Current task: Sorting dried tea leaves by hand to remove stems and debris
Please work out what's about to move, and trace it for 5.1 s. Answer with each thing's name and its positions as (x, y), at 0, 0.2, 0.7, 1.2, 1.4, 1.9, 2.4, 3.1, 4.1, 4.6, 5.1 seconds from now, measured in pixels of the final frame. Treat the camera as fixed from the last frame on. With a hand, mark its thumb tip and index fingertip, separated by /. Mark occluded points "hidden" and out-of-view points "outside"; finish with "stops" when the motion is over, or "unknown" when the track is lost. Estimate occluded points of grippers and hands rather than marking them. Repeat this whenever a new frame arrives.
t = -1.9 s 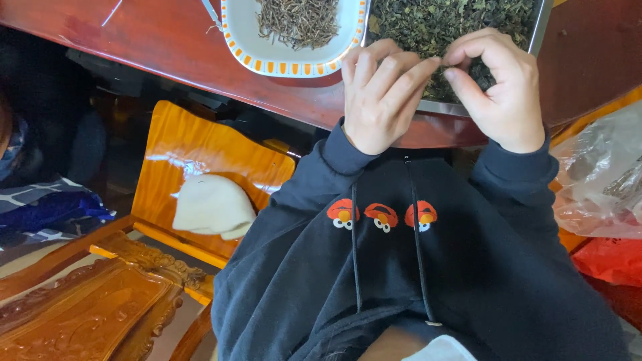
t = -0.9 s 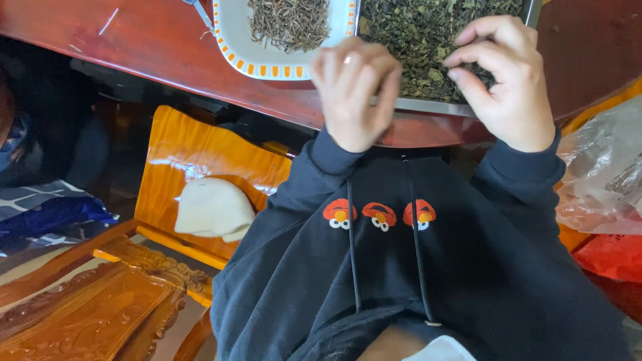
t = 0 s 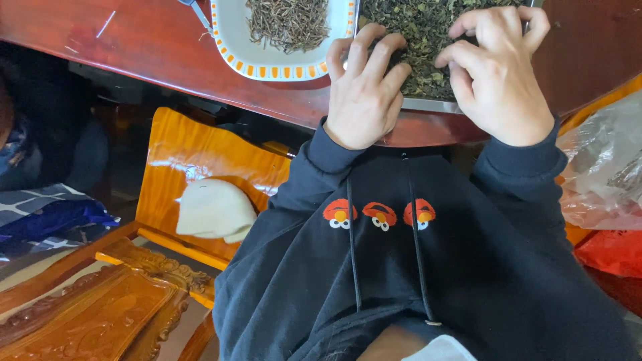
left hand: (401, 70)/(403, 71) (398, 72)/(402, 70) (396, 72)/(401, 70) (395, 72)/(405, 66) (406, 61)/(419, 57) (419, 60)/(425, 52) (415, 44)/(430, 28) (433, 49)/(426, 45) (378, 32)/(376, 16) (439, 5)/(429, 1) (439, 6)/outside
right hand: (464, 53)/(444, 64) (445, 52)/(440, 59) (436, 52)/(436, 59) (480, 34)/(473, 42) (504, 17)/(497, 16) (446, 10)/(459, 7) outside/(459, 11) (430, 38)/(439, 49) outside outside outside

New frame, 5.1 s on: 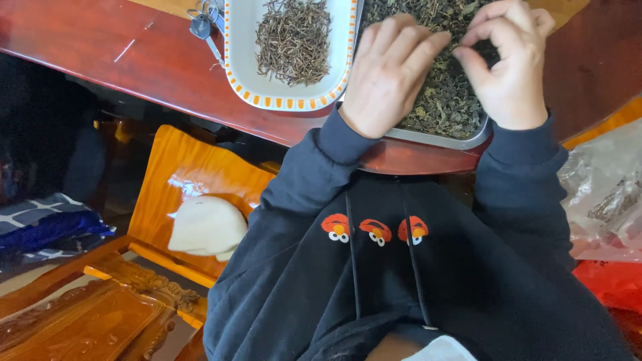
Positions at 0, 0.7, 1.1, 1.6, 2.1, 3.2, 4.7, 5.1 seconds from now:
left hand: (429, 55)/(442, 34) (434, 72)/(432, 70) (434, 75)/(422, 78) (396, 60)/(393, 64) (370, 72)/(369, 63) (419, 93)/(416, 89) (406, 97)/(406, 102) (335, 66)/(340, 71)
right hand: (457, 46)/(469, 45) (434, 63)/(439, 67) (423, 68)/(435, 73) (444, 45)/(461, 51) (454, 27)/(459, 32) (428, 86)/(429, 84) (419, 97)/(426, 102) (486, 45)/(481, 49)

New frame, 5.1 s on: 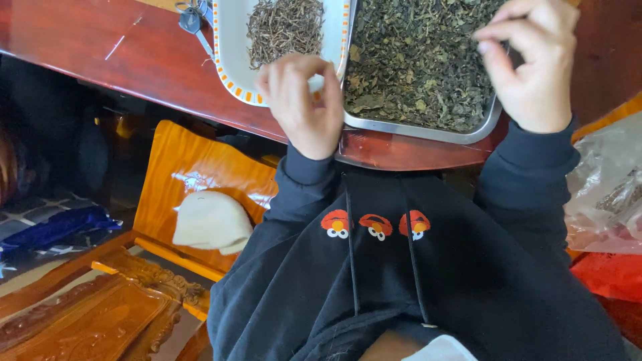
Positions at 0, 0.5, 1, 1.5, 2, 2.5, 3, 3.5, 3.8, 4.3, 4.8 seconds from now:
dried tea leaf with stem: hidden hidden hidden hidden hidden hidden hidden (456, 89) (434, 99) (422, 101) (423, 105)
left hand: (325, 64)/(329, 68) (331, 53)/(329, 44) (354, 60)/(354, 54) (422, 90)/(423, 76) (426, 90)/(415, 90) (420, 91)/(414, 89) (418, 94)/(413, 92) (422, 96)/(419, 89) (426, 104)/(427, 94) (419, 99)/(417, 98) (419, 101)/(417, 100)
right hand: (485, 35)/(480, 40) (489, 19)/(497, 15) (505, 7)/(507, 20) (454, 55)/(452, 66) (426, 83)/(433, 90) (476, 79)/(477, 89) (471, 71)/(475, 71) (460, 82)/(463, 87) (439, 90)/(445, 96) (419, 103)/(425, 97) (423, 96)/(424, 103)

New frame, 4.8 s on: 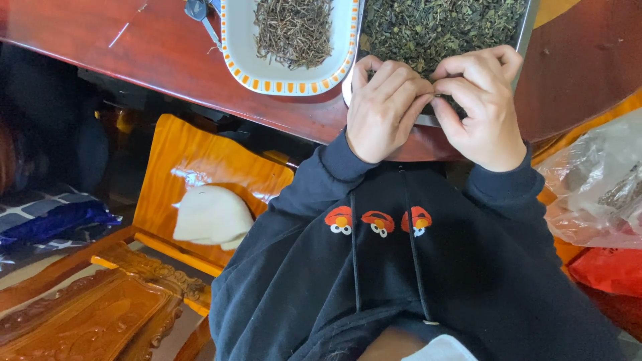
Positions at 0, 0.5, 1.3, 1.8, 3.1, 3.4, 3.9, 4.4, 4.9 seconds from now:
left hand: (431, 89)/(429, 89) (359, 58)/(362, 61) (425, 86)/(421, 79) (436, 95)/(432, 88) (408, 43)/(424, 37) (418, 40)/(427, 31) (422, 39)/(427, 37) (412, 47)/(422, 44) (426, 44)/(435, 35)
right hand: (433, 86)/(434, 93) (485, 68)/(481, 65) (479, 50)/(481, 55) (443, 84)/(446, 87) (485, 53)/(483, 53) (478, 57)/(474, 52) (483, 45)/(477, 50) (489, 49)/(485, 41) (467, 46)/(468, 49)

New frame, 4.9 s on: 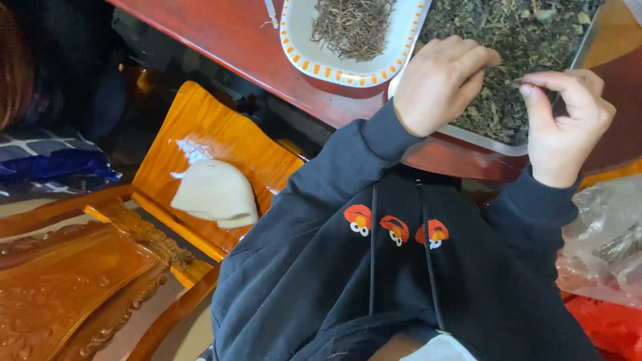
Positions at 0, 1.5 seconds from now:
left hand: (485, 66)/(495, 60) (491, 78)/(500, 77)

